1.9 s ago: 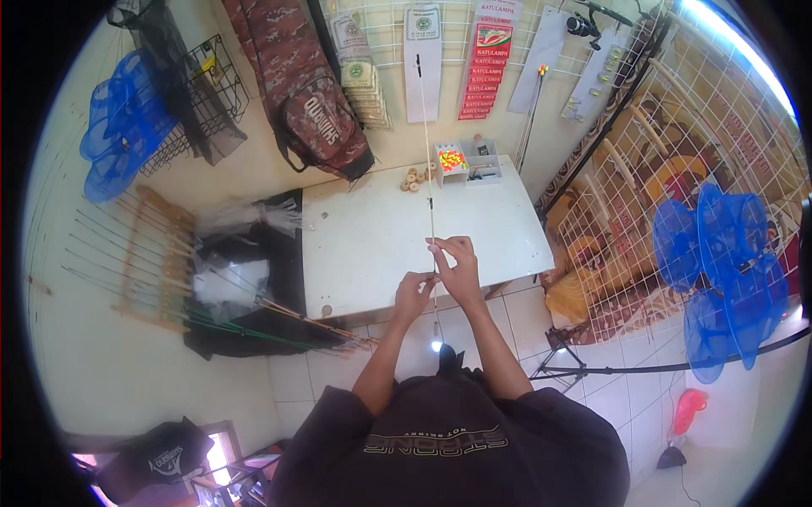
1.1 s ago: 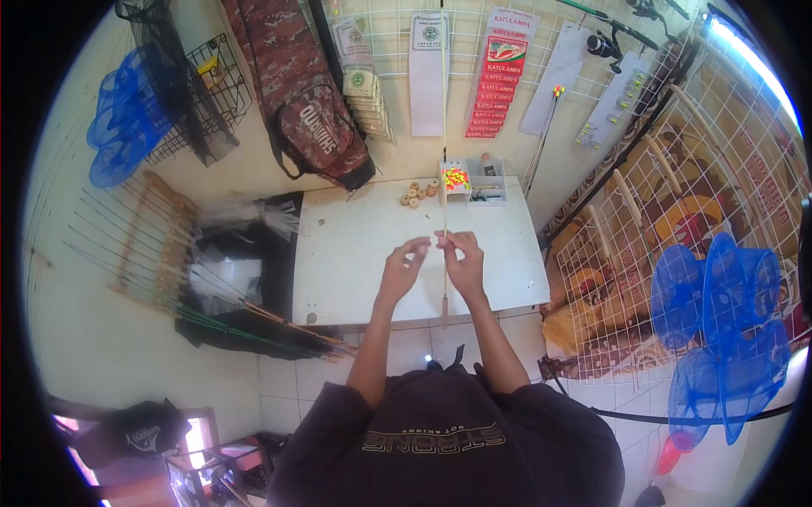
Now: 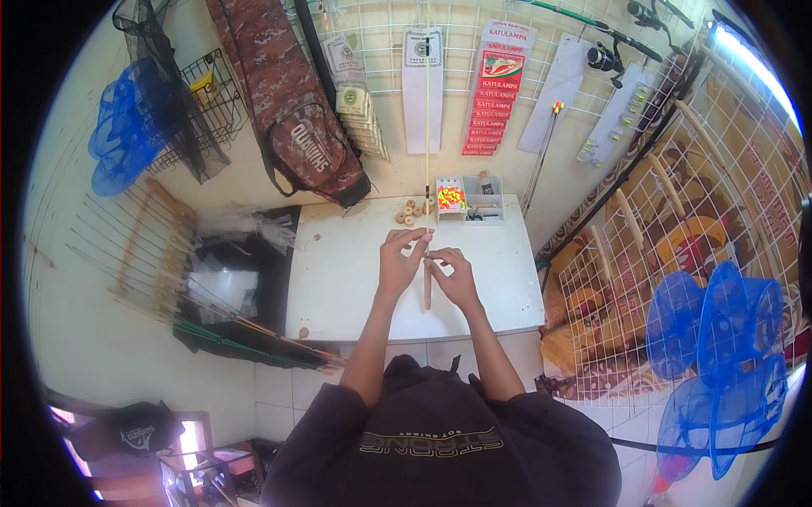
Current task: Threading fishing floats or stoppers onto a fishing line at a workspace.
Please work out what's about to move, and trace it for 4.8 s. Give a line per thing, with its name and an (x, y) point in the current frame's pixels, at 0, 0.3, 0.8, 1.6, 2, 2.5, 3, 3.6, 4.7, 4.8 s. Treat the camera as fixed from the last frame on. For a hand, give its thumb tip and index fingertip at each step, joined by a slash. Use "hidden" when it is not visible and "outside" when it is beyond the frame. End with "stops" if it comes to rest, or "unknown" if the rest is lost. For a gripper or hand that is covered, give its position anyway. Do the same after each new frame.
thin fishing rod with wooden handle: (428, 190) (421, 185) (410, 164) (402, 159) (404, 165) (404, 166) (405, 165) (406, 165) (373, 170) (377, 171)
left hand: (428, 239)/(429, 231) (423, 231)/(424, 223) (416, 211)/(416, 205) (410, 209)/(409, 203) (409, 216)/(408, 211) (406, 220)/(405, 214) (406, 224)/(402, 212) (408, 236)/(403, 229) (385, 238)/(382, 230) (387, 237)/(384, 229)
right hand: (428, 265)/(427, 255) (424, 255)/(423, 247) (420, 232)/(419, 224) (413, 220)/(412, 212) (412, 225)/(411, 218) (413, 225)/(413, 219) (417, 226)/(418, 220) (425, 233)/(425, 225) (416, 241)/(414, 235) (414, 240)/(413, 234)

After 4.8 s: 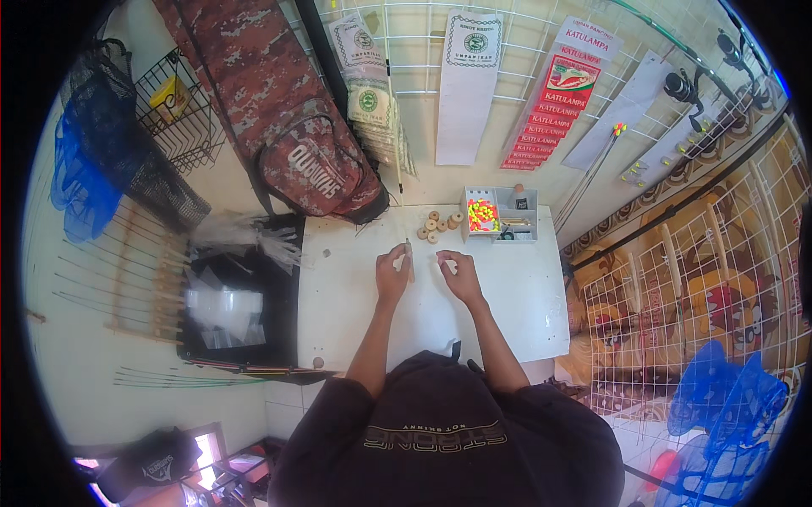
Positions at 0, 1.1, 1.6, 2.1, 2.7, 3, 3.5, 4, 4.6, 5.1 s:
small wooden spool: (421, 233) (421, 233) (421, 233) (421, 233) (434, 250) (441, 259) (452, 273) stops
left hand: (409, 256)/(405, 246) (430, 267)/(422, 256) (450, 277)/(445, 261) (444, 265)/(433, 242) (442, 267)/(438, 246) (445, 267)/(446, 253) (457, 276)/(451, 271) (453, 273)/(447, 270) stops
right hand: (441, 263)/(439, 255) (450, 266)/(449, 259) (462, 269)/(463, 256) (456, 270)/(457, 255) (458, 268)/(458, 256) (461, 271)/(460, 259) (460, 280)/(454, 266) (459, 277)/(461, 271) stops

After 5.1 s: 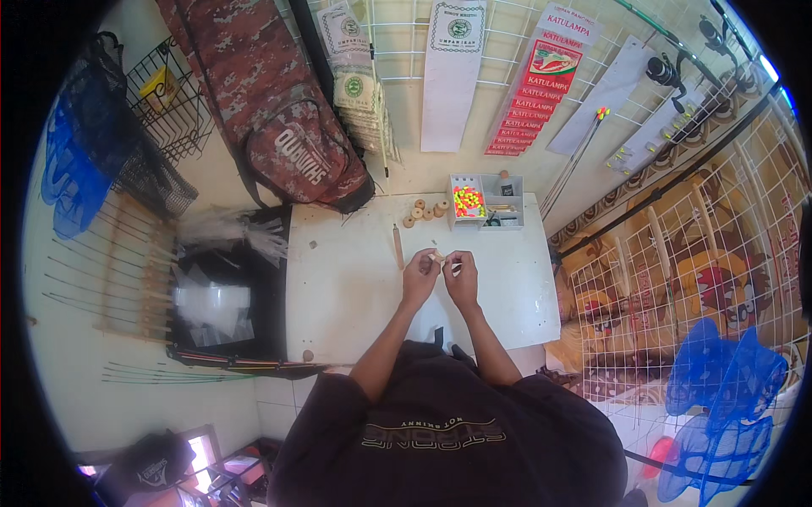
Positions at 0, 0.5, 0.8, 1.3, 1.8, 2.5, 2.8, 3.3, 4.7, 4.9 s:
right hand: (447, 261)/(451, 258) (450, 260)/(455, 256) (453, 254)/(456, 251) (459, 245)/(458, 244) (455, 246)/(454, 246) (465, 257)/(466, 249) (460, 260)/(460, 247) (444, 260)/(442, 251) (450, 254)/(447, 250) (457, 248)/(456, 244)

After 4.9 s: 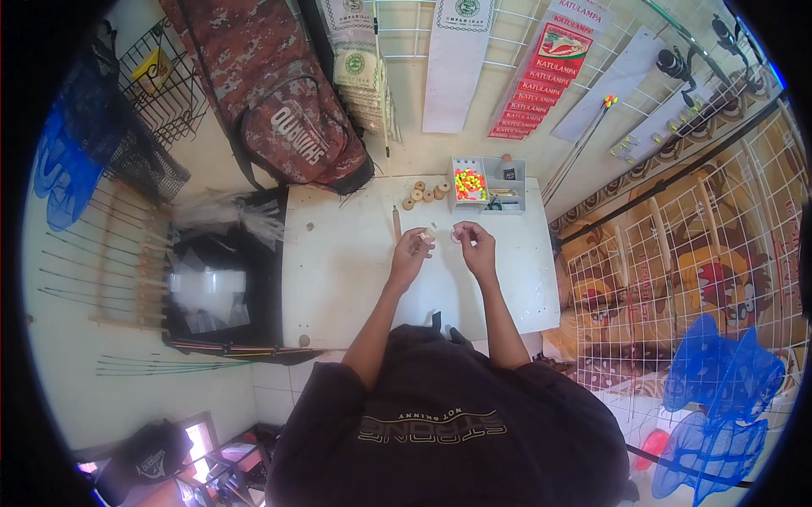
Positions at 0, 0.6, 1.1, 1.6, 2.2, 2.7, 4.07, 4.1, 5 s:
small wooden spool: (429, 236) (428, 235) (426, 237) (421, 238) (421, 241) (424, 246) (434, 229) (434, 229) (418, 218)
left hand: (430, 240)/(426, 231) (428, 241)/(424, 235) (426, 242)/(424, 231) (424, 245)/(420, 232) (424, 247)/(421, 233) (422, 254)/(422, 235) (432, 234)/(428, 210) (431, 233)/(428, 209) (419, 222)/(416, 208)
right hand: (455, 231)/(455, 227) (434, 246)/(437, 230) (452, 234)/(449, 226) (470, 223)/(467, 220) (454, 240)/(462, 209) (431, 242)/(426, 237) (446, 235)/(438, 219) (446, 233)/(439, 220) (460, 230)/(453, 216)

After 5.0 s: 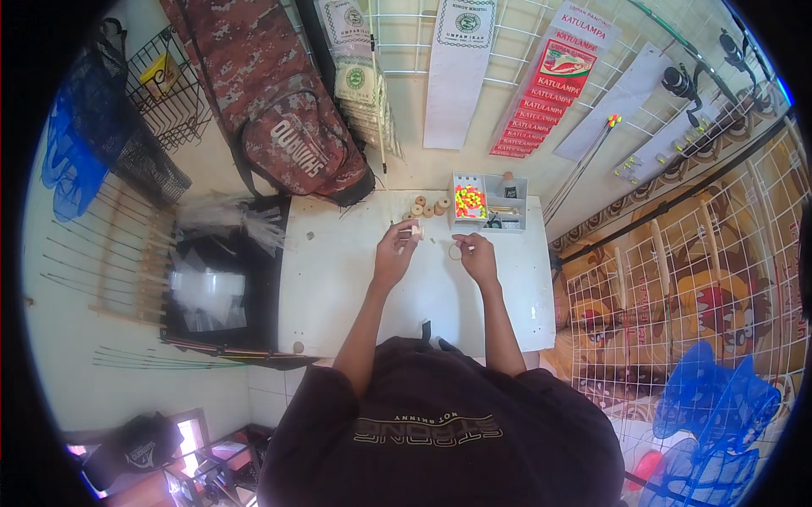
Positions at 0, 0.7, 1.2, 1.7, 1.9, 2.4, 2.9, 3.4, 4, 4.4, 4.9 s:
right hand: (458, 247)/(452, 233) (439, 242)/(437, 236) (452, 242)/(450, 228) (430, 246)/(429, 223) (432, 240)/(431, 235) (461, 232)/(462, 218) (436, 241)/(434, 237) (455, 238)/(454, 219) (433, 243)/(430, 237) (428, 246)/(431, 230) (449, 234)/(451, 232)

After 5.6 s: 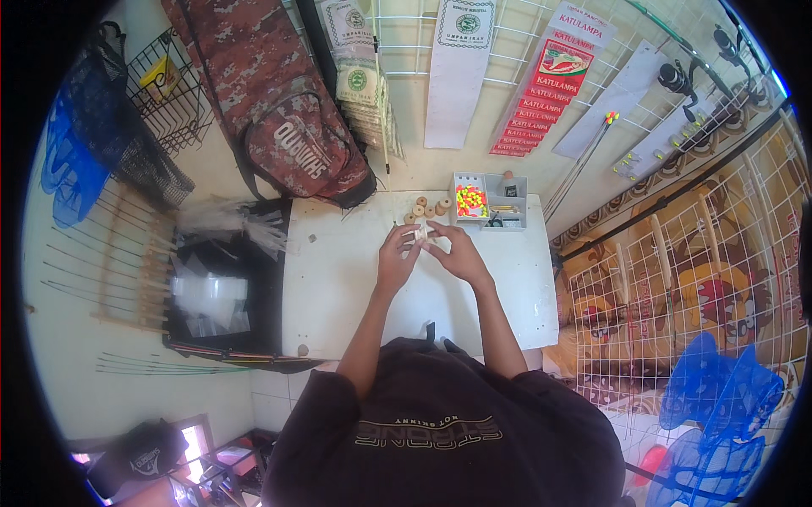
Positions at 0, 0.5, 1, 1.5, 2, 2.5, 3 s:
right hand: (428, 247)/(431, 220) (432, 242)/(431, 234) (430, 241)/(422, 222) (432, 242)/(429, 233) (449, 235)/(446, 233) (432, 244)/(432, 226) (446, 237)/(448, 220)

